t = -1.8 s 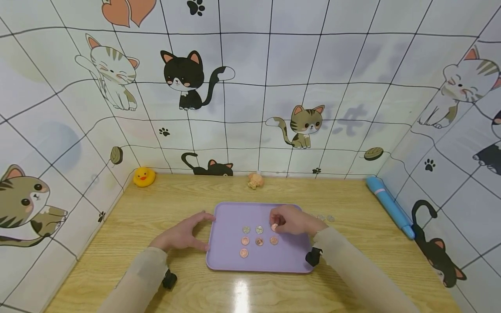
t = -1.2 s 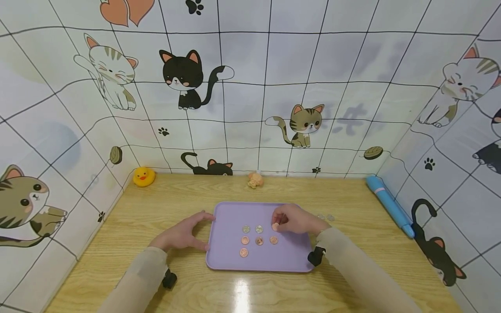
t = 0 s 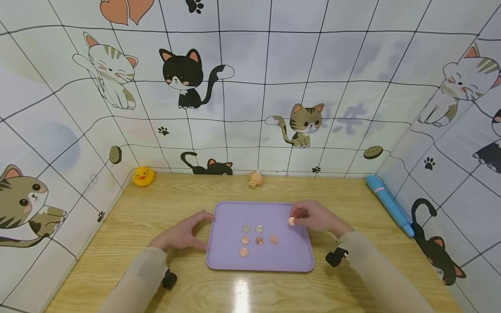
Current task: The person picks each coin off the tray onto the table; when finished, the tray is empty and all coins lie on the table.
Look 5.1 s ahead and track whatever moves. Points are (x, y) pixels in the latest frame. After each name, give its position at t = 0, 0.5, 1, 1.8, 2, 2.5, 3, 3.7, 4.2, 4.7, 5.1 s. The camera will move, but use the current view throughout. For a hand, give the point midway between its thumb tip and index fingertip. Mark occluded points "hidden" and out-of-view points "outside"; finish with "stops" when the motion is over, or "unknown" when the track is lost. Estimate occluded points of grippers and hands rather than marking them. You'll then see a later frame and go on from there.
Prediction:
copper coin: (291, 221) (306, 220) (314, 222) stops
right hand: (294, 222) (308, 220) (317, 222) (316, 225) (316, 225) (316, 226) (317, 228) (317, 228) (317, 226) (317, 226) (314, 217)

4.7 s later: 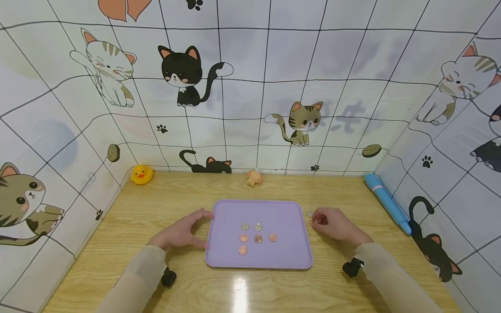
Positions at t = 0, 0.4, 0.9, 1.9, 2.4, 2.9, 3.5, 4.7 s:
right hand: (316, 224) (313, 216) (289, 216) (259, 227) stops

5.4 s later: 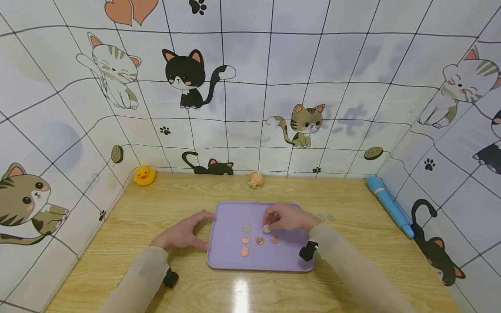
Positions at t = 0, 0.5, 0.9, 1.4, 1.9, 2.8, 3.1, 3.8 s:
silver coin: (266, 229) (283, 223) (300, 221) (318, 223) (323, 227) stops
right hand: (269, 228) (286, 223) (303, 221) (321, 222) (327, 225) stops

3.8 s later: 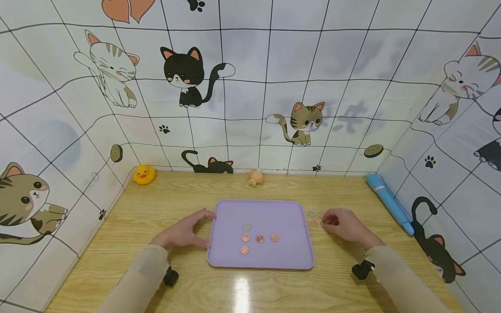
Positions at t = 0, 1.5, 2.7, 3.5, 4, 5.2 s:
right hand: (326, 225) (299, 213) (254, 226) stops

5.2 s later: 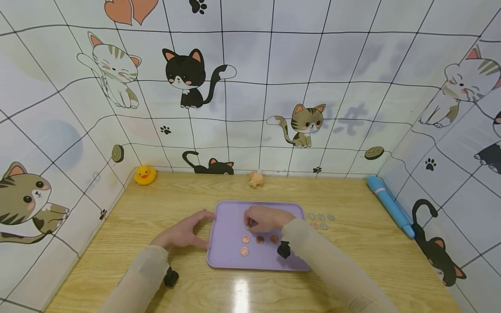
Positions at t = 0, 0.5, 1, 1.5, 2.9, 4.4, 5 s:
silver coin: (247, 228) (248, 226) (248, 227) (248, 227) (259, 224) (306, 217) (326, 221)
right hand: (252, 229) (252, 228) (253, 228) (253, 228) (263, 223) (309, 217) (330, 219)

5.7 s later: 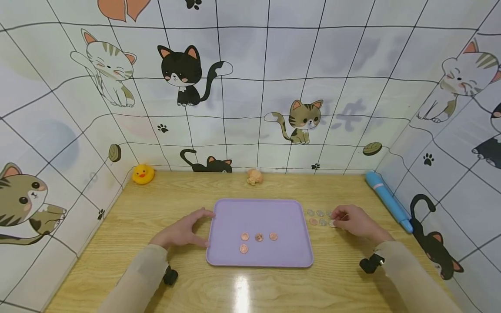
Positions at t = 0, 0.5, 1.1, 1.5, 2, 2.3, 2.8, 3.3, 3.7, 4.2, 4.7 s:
right hand: (335, 221) (335, 223) (334, 223) (334, 223) (331, 212) (320, 211) (297, 215) (281, 229) (275, 235) stops

